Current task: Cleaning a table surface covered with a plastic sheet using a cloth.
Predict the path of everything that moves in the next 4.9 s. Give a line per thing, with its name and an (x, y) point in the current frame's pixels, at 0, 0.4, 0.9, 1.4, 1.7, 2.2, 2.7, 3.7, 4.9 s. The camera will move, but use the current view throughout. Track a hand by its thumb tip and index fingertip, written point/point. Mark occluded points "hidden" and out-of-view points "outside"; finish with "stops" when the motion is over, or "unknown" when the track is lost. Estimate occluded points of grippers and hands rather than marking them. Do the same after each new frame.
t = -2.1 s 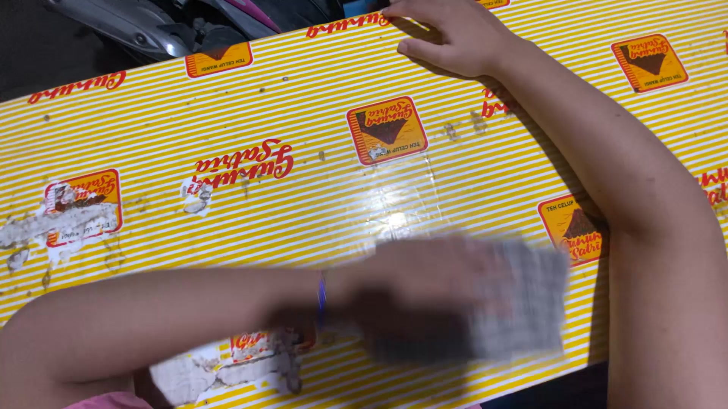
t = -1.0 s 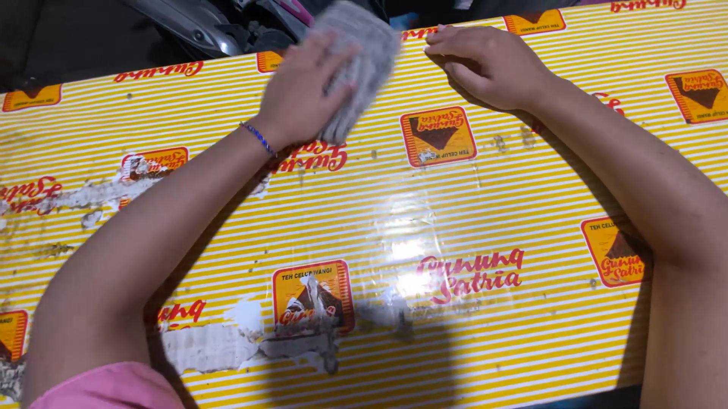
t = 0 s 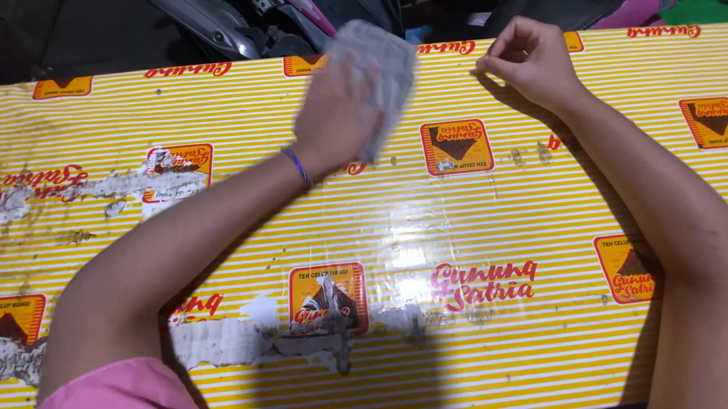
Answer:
grey striped cloth: (364, 85) (487, 361) (324, 70) (411, 171) (449, 361) (308, 87) (433, 334) (360, 167) (396, 227)
left hand: (380, 112)/(374, 64) (448, 398)/(495, 389) (320, 73)/(316, 52) (402, 217)/(417, 152) (397, 392)/(448, 374) (303, 115)/(307, 71) (378, 366)/(438, 336) (339, 210)/(375, 157) (292, 147)/(282, 103)
right hand: (480, 62)/(490, 57) (461, 109)/(455, 108) (465, 134)/(472, 121) (461, 123)/(448, 128) (469, 112)/(394, 145) (433, 135)/(438, 96) (450, 240)/(383, 132) (434, 115)/(439, 121) (401, 272)/(368, 235)

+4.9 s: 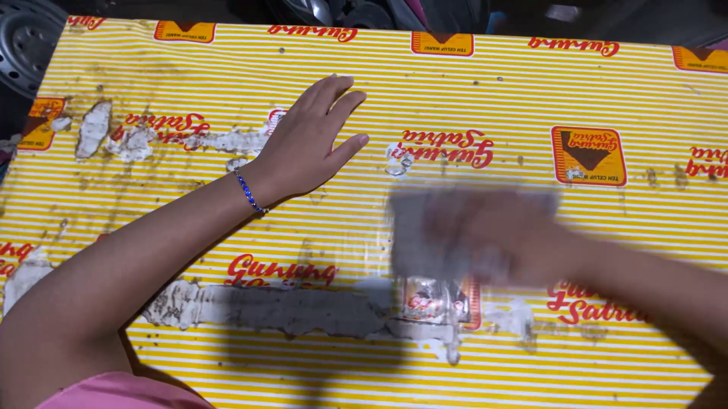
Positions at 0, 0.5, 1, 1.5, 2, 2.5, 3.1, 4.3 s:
grey striped cloth: (466, 233) (396, 208) (404, 150) (351, 323) (396, 111) (190, 151) (316, 137) (400, 217)
left hand: (363, 139)/(359, 93) (343, 129)/(351, 93) (340, 113)/(340, 77) (317, 92)/(301, 54) (239, 78)/(244, 57) (150, 48)/(167, 46) (213, 71)/(191, 51) (309, 69)/(270, 39)
right hand: (468, 281)/(435, 238) (402, 252)/(373, 191) (388, 168)/(369, 122) (347, 350)/(296, 299) (359, 121)/(350, 75) (148, 175)/(143, 134) (304, 167)/(279, 131) (395, 260)/(355, 221)

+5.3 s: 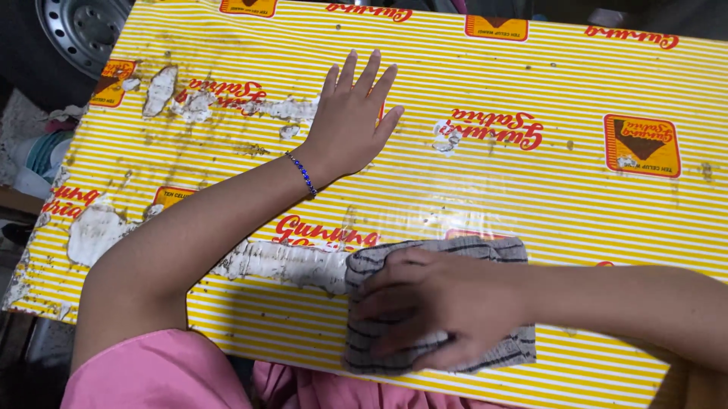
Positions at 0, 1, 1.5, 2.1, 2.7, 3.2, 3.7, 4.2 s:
grey striped cloth: (432, 304) (431, 267) (504, 124) (496, 114) (444, 210) (480, 156) (519, 104) (426, 257)
right hand: (419, 363)/(375, 330) (422, 311)/(376, 291) (466, 137)/(463, 95) (456, 133)/(444, 96) (420, 244)/(399, 213) (435, 165)/(434, 120) (479, 124)/(471, 85) (402, 279)/(376, 256)

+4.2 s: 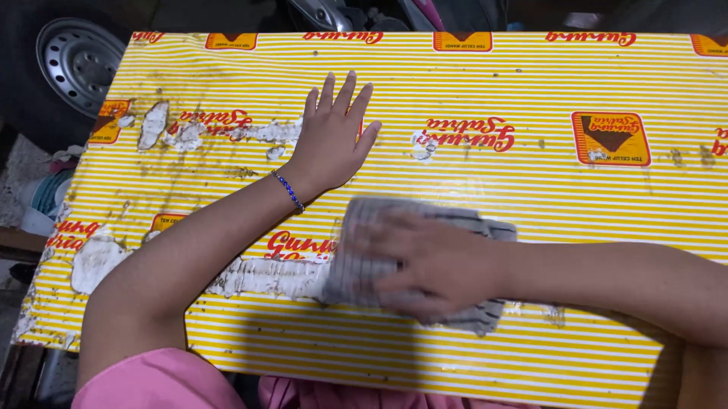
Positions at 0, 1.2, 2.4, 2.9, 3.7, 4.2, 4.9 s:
grey striped cloth: (415, 261) (476, 126) (433, 210) (491, 110) (443, 147) (403, 262) (482, 121)
right hand: (393, 285)/(366, 264) (437, 139)/(434, 103) (405, 249)/(392, 221) (451, 119)/(448, 79) (422, 164)/(407, 127) (389, 301)/(346, 250) (438, 139)/(445, 100)

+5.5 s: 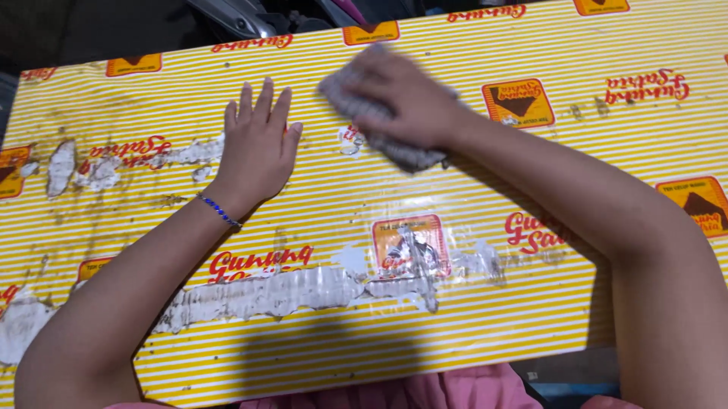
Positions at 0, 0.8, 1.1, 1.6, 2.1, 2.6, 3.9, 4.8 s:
grey striped cloth: (384, 108) (368, 133) (410, 97) (364, 174) (363, 185) (387, 114) (351, 203) (350, 228)
right hand: (360, 138)/(339, 99) (353, 164)/(326, 128) (373, 114)/(379, 86) (353, 211)/(314, 181) (348, 229)/(311, 181) (369, 131)/(354, 95) (338, 250)/(296, 214) (343, 267)/(312, 239)

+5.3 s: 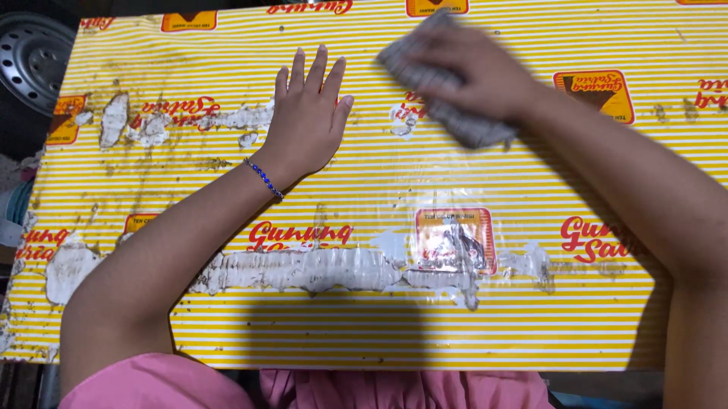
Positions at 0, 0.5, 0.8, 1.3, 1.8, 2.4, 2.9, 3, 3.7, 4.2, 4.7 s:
grey striped cloth: (449, 82) (481, 90) (499, 95) (350, 65) (171, 237) (316, 57) (309, 365) (313, 303) (361, 342) (481, 46) (416, 305)
left hand: (348, 102)/(338, 61) (351, 102)/(342, 61) (351, 94)/(346, 61) (167, 43)/(168, 38) (146, 43)/(141, 53) (182, 81)/(170, 36) (203, 69)/(195, 36) (235, 71)/(223, 33) (285, 55)/(231, 37) (304, 64)/(262, 33) (313, 64)/(279, 32)

